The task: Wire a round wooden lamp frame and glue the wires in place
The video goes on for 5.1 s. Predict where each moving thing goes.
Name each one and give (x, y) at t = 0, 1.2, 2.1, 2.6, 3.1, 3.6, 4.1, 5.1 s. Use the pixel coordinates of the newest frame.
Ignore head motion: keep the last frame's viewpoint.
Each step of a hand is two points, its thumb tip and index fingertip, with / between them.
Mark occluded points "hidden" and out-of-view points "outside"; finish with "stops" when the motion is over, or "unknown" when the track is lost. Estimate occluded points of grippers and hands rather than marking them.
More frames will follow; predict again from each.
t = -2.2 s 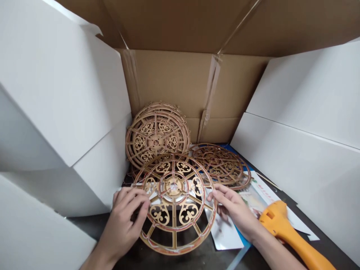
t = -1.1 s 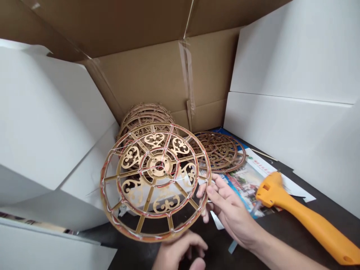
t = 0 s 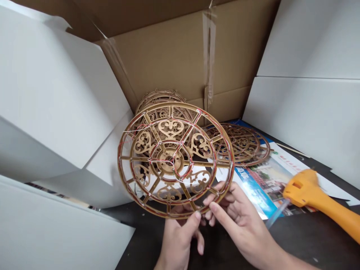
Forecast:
round wooden lamp frame with wires: (170, 161) (176, 161) (185, 171) (191, 184) (183, 184) (182, 188) (191, 191) (197, 192)
left hand: (201, 210)/(204, 211) (198, 211)/(200, 208) (162, 236)/(184, 197) (157, 211)/(173, 191) (159, 211)/(169, 190) (160, 213)/(172, 192) (168, 219)/(180, 189) (169, 219)/(184, 192)
right hand: (213, 202)/(212, 196) (206, 203)/(205, 197) (231, 176)/(219, 173) (231, 165)/(224, 164) (196, 184)/(194, 181) (181, 188)/(181, 191) (187, 187)/(189, 189) (189, 187)/(193, 189)

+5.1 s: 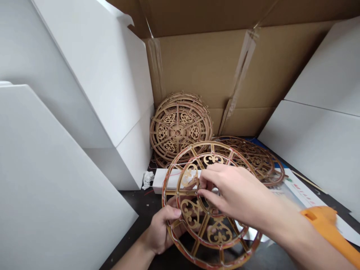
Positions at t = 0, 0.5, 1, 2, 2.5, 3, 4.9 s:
round wooden lamp frame with wires: (211, 195) (212, 201) (215, 203) (209, 197) (209, 192) (210, 193) (207, 193)
left hand: (182, 212)/(197, 192) (186, 216)/(200, 199) (191, 223)/(203, 200) (181, 210)/(190, 196) (176, 206)/(190, 195) (177, 209)/(191, 199) unknown
right hand: (203, 189)/(208, 191) (207, 188)/(208, 194) (212, 195)/(207, 197) (208, 187)/(205, 192) (220, 187)/(221, 192) (212, 195)/(202, 196) (211, 197)/(202, 198)

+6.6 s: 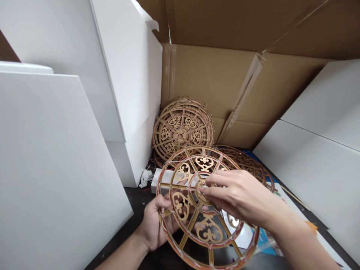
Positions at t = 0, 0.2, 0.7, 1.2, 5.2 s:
round wooden lamp frame with wires: (205, 193) (205, 192) (204, 194) (205, 192) (213, 195)
right hand: (206, 194)/(204, 196) (209, 195)/(202, 196) (208, 193)/(198, 194) (211, 190)/(198, 189) unknown

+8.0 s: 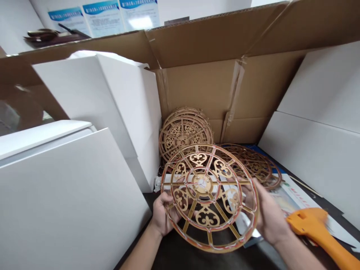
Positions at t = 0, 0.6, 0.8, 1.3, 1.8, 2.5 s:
round wooden lamp frame with wires: (202, 184) (210, 193) (212, 193) (214, 193) stops
left hand: (176, 198)/(188, 183) (190, 216)/(192, 201) (191, 218)/(194, 200) (190, 216)/(198, 199) stops
right hand: (251, 174)/(233, 174) (248, 187)/(237, 178) (252, 191)/(240, 181) (255, 190)/(242, 178) (262, 190)/(248, 178) (261, 188)/(245, 178)

